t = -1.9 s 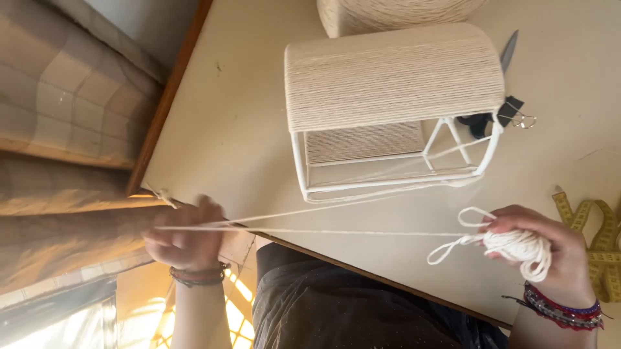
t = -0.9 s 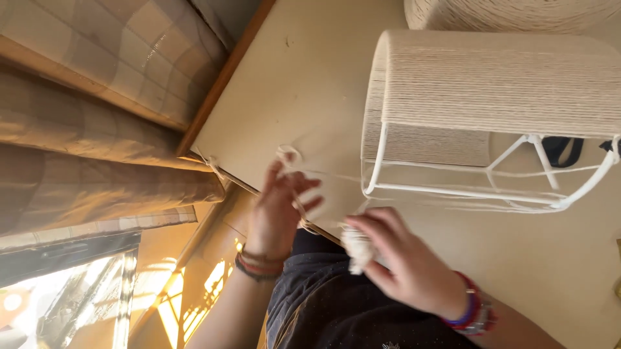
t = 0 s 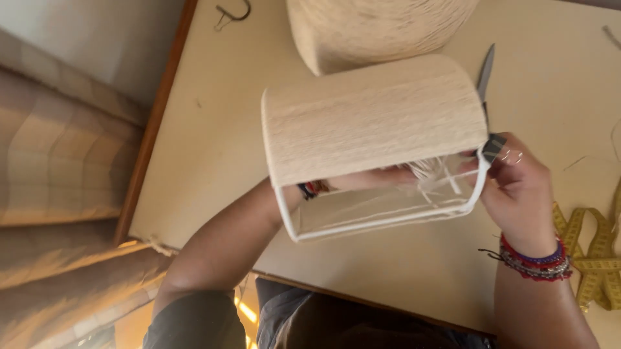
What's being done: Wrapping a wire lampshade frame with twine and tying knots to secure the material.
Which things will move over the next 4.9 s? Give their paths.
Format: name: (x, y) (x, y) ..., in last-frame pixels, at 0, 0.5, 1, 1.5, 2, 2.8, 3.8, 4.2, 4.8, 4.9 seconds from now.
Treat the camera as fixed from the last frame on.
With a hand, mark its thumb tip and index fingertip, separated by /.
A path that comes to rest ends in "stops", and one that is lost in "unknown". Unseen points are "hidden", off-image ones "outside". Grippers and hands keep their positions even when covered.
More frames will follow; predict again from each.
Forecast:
twine-wrapped wire lampshade frame: (376, 143) (373, 143) (372, 160) stops
small ball of white twine: (427, 169) (450, 170) (469, 302) (473, 340) (367, 306) (347, 185) (466, 297) (458, 335) (403, 299) (368, 300)
black binder clip: (496, 148) (493, 151) (488, 160) stops
left hand: (343, 151)/(347, 144) (320, 157)/(321, 150) (335, 293)/(358, 275) (418, 331)/(419, 323) (177, 249)/(179, 236) (330, 180)/(339, 161) (282, 259)/(293, 235) (405, 325)/(422, 306) (141, 232)/(139, 225) (188, 246)/(196, 223)
right hand: (466, 168)/(463, 164) (447, 170)/(461, 131) (470, 322)/(465, 282) outside/(464, 316) (371, 324)/(362, 290) (509, 194)/(510, 187) (463, 309)/(446, 279) (446, 341)/(435, 316) (392, 317)/(385, 288) (358, 315)/(350, 286)

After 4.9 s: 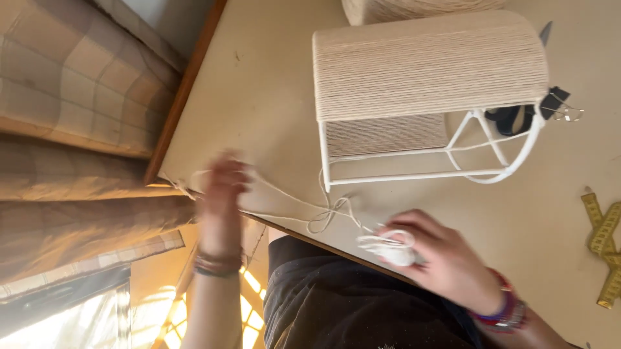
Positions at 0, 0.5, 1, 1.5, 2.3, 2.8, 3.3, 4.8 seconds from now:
twine-wrapped wire lampshade frame: (429, 99) (429, 99) (429, 99) (426, 89) (403, 109) (423, 103) stops
small ball of white twine: (396, 250) (307, 214) (285, 151) (496, 126) (534, 194) (507, 247) (568, 227) (550, 210)
left hand: (225, 180)/(232, 161) (318, 223)/(317, 197) (300, 160)/(303, 145) (386, 100)/(389, 81) (327, 154)/(330, 147) (475, 286)/(488, 199) (422, 219)/(436, 214) (421, 243)/(405, 235)
right hand: (383, 264)/(380, 235) (348, 251)/(329, 227) (495, 225)/(486, 210) (514, 125)/(522, 90) (522, 213)/(526, 181) (486, 264)/(499, 220) (545, 238)/(539, 212) (554, 264)/(544, 255)

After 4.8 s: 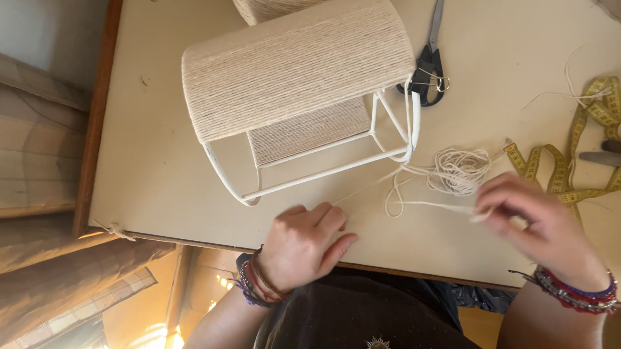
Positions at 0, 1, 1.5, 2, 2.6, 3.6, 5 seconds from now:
left hand: (354, 232)/(338, 227) (367, 227)/(381, 198) (318, 227)/(321, 206) (286, 270)/(286, 271) (343, 258)/(352, 248) (345, 233)/(335, 206) (375, 229)/(380, 226)
right hand: (485, 220)/(475, 214) (396, 225)/(390, 236) (507, 211)/(493, 219) (446, 220)/(440, 226) (420, 227)/(418, 233) (471, 209)/(461, 203) (397, 229)/(399, 225)

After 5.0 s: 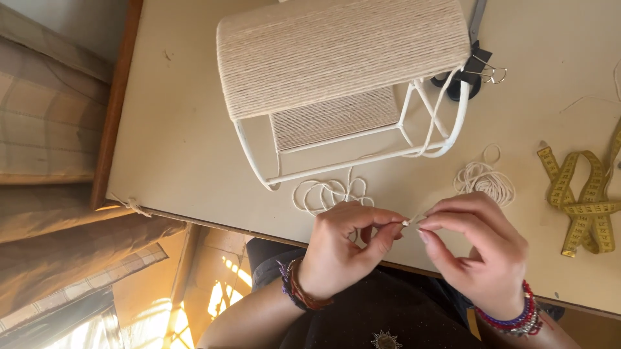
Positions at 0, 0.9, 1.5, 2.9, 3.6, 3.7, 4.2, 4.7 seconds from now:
left hand: (399, 225)/(405, 222) (403, 218)/(405, 223) (399, 208)/(400, 210) (396, 209)/(397, 207) (405, 226)/(401, 212) (412, 230)/(406, 206) (403, 214)/(400, 210) (401, 234)/(417, 217)
right hand: (421, 226)/(424, 223) (421, 217)/(422, 218) (417, 214)/(417, 218) (414, 211)/(415, 215) (423, 209)/(424, 214) (422, 210)/(422, 216) (417, 213)/(412, 214) (450, 205)/(444, 213)

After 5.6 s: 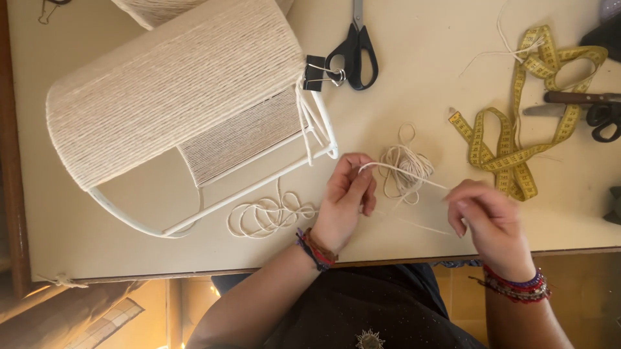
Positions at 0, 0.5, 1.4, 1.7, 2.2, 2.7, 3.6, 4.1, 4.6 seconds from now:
small ball of white twine: (408, 171) (408, 171) (385, 172) (372, 182) (434, 136) (435, 135) (397, 158) (400, 212) (411, 266)
left hand: (368, 173)/(374, 173) (371, 167)/(392, 165) (349, 206)/(351, 170) (344, 223)/(335, 174) (308, 230)/(295, 215) (410, 180)/(420, 129) (405, 174)/(395, 130) (348, 193)/(358, 197) (340, 186)/(345, 195)
right hand: (461, 200)/(450, 205) (401, 199)/(435, 148) (430, 146)/(415, 132) (371, 197)/(367, 169) (424, 134)/(433, 113) (442, 144)/(444, 124) (422, 177)/(411, 140) (417, 171)/(405, 169) (435, 185)/(426, 188)

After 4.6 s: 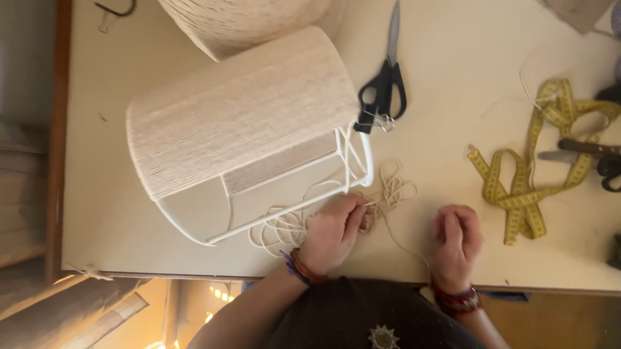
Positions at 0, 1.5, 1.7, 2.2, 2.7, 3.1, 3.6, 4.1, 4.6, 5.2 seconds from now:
twine-wrapped wire lampshade frame: (249, 136) (249, 136) (249, 136) (249, 136) (251, 137) (262, 150) (280, 148) (270, 151) (273, 144) (276, 143)
small ball of white twine: (428, 294) (426, 220) (422, 199) (460, 146) (450, 148) (450, 148) (450, 148) (450, 148) (450, 148) hidden
black binder clip: (367, 118) (367, 118) (367, 118) (367, 118) (363, 121) (379, 152) hidden hidden hidden hidden
left hand: (365, 210)/(369, 219) (415, 231)/(416, 213) (413, 213)/(413, 191) (348, 247)/(355, 238) (336, 177)/(334, 185) (204, 246)/(213, 241) (216, 241)/(225, 235) (215, 256)/(225, 250) (214, 249)/(222, 242) (200, 247)/(169, 235)
right hand: (453, 217)/(444, 219) (452, 185)/(451, 174) (413, 207)/(417, 177) (451, 150)/(452, 133) (373, 122)/(369, 138) (392, 160)/(388, 165) (392, 154)/(397, 144) (396, 172)/(375, 170) (386, 174)/(374, 174) (382, 171)/(373, 163)

